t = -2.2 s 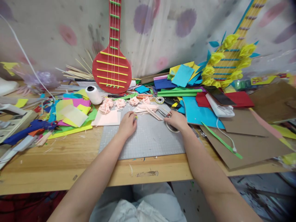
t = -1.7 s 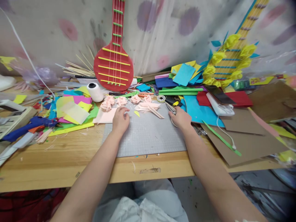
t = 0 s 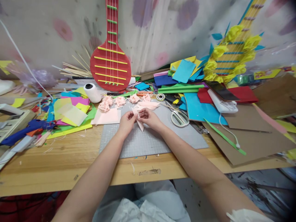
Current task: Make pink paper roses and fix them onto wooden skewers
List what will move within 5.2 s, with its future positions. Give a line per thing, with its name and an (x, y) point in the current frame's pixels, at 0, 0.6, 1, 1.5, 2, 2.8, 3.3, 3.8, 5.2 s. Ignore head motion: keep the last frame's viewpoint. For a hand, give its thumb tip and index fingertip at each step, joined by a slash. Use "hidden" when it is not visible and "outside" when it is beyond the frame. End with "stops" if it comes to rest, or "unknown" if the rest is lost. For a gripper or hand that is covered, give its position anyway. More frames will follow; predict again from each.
bunch of folded pink paper strips: (139, 120) (156, 110) (157, 109) (140, 110) (137, 113) stops
left hand: (137, 114)/(138, 113) (136, 113)/(137, 109) (142, 110)/(144, 111) (133, 116)/(130, 115) (132, 113)/(130, 112) (134, 112)/(134, 112) (135, 113)/(135, 112) (136, 114)/(136, 113) (140, 117)/(140, 121)
right hand: (137, 119)/(140, 113) (157, 108)/(161, 105) (158, 108)/(162, 104) (145, 109)/(148, 105) (138, 114)/(143, 109) (137, 112)/(143, 106) (138, 112)/(143, 107) (139, 112)/(144, 107) (138, 112)/(141, 105)

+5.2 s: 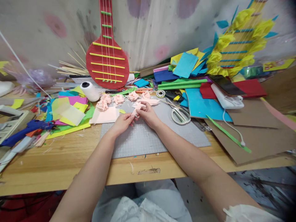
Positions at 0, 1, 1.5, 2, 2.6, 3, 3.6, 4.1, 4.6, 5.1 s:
bunch of folded pink paper strips: (136, 111) (135, 112) (134, 113) (134, 113) (133, 114) (132, 118) (133, 113) (134, 113) (135, 113) (120, 104)
left hand: (138, 115)/(139, 120) (136, 117)/(138, 121) (138, 118)/(138, 122) (138, 117)/(137, 124) (133, 112)/(137, 120) (135, 113)/(139, 119) (135, 114)/(139, 118) (137, 116)/(138, 120) (137, 117)/(139, 123) (123, 107)/(127, 110)
right hand: (136, 110)/(139, 103) (137, 109)/(139, 106) (137, 109)/(139, 106) (134, 113)/(136, 107) (134, 113)/(137, 111) (136, 110)/(137, 111) (134, 110)/(138, 112) (136, 108)/(136, 111) (133, 109)/(137, 113) (153, 102)/(151, 97)

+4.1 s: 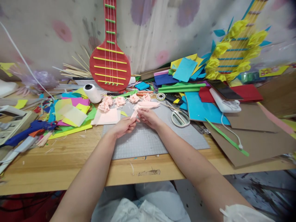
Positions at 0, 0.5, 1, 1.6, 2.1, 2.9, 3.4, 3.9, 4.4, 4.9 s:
bunch of folded pink paper strips: (135, 115) (136, 115) (121, 106) (134, 113) (132, 120) (130, 114) (127, 113) (121, 112) (120, 113) (130, 117)
left hand: (137, 118)/(139, 122) (138, 119)/(140, 125) (124, 109)/(128, 112) (136, 116)/(138, 121) (129, 112)/(127, 113) (132, 116)/(126, 112) (130, 112)/(130, 111) (125, 110)/(125, 109) (123, 114)/(124, 109) (132, 117)/(136, 114)
right hand: (137, 111)/(137, 114) (135, 111)/(138, 115) (153, 105)/(151, 100) (133, 113)/(136, 106) (136, 112)/(140, 107) (141, 106)/(145, 102) (155, 106)/(154, 101) (150, 105)/(150, 103) (152, 102)/(153, 102) (139, 114)/(138, 108)

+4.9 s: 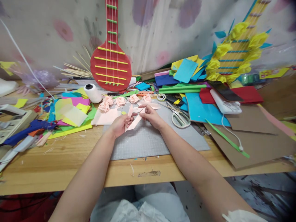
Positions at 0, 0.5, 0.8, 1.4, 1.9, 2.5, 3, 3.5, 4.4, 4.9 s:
bunch of folded pink paper strips: (130, 117) (132, 120) (128, 115) (125, 114) (127, 113) (123, 109) (122, 110) stops
folded pink paper strip: (148, 106) (148, 106) (146, 105) (143, 107) (140, 109) (133, 114) stops
right hand: (139, 114)/(139, 108) (136, 113)/(136, 107) (150, 108)/(150, 100) (147, 107)/(147, 104) (143, 109)/(143, 106) (133, 113)/(135, 115) (135, 113)/(137, 114) (133, 116)/(134, 116) (135, 112)/(136, 114) (133, 115)/(133, 120)

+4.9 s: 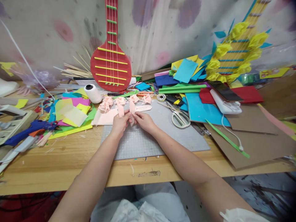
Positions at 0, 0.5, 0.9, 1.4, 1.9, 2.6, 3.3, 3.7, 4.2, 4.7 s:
bunch of folded pink paper strips: (121, 110) (122, 110) (122, 110) (129, 115) (122, 116) stops
folded pink paper strip: (132, 113) (132, 117) (132, 120) (131, 121) (132, 116) (137, 114) (138, 114) (138, 114) (137, 114) (134, 114)
left hand: (133, 113)/(131, 109) (130, 111)/(135, 110) (130, 111)/(134, 109) (130, 108)/(138, 111) (123, 108)/(126, 111) (117, 106)/(121, 110) stops
right hand: (133, 115)/(133, 120) (132, 117)/(134, 122) (132, 119)/(134, 123) (131, 117)/(134, 121) (132, 116)/(134, 116) (129, 123)/(130, 124) (128, 123)/(130, 124) (128, 123)/(129, 124) (128, 123)/(130, 123) (128, 120)/(132, 120)

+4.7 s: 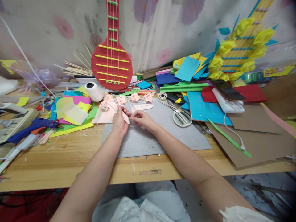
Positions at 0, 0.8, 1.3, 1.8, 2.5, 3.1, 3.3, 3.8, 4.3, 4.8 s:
bunch of folded pink paper strips: (122, 114) (120, 114) (122, 107) (128, 112) (130, 113) (132, 112) (131, 112) (129, 110) (128, 110) (125, 115)
left hand: (119, 104)/(123, 108) (113, 104)/(122, 105) (131, 108)/(129, 110) (136, 112)/(134, 110) (136, 114)/(136, 115) (140, 116)/(135, 119) (139, 115)/(135, 118) (137, 112)/(135, 116) (136, 111)/(131, 117) (125, 103)/(130, 106)
right hand: (129, 118)/(133, 119) (134, 116)/(137, 116) (133, 118)/(136, 116) (134, 117)/(136, 114) (134, 117)/(135, 110) (141, 107)/(143, 109) (139, 109)/(141, 111) (137, 113)/(139, 114) (136, 111)/(141, 111) (134, 112)/(137, 115)

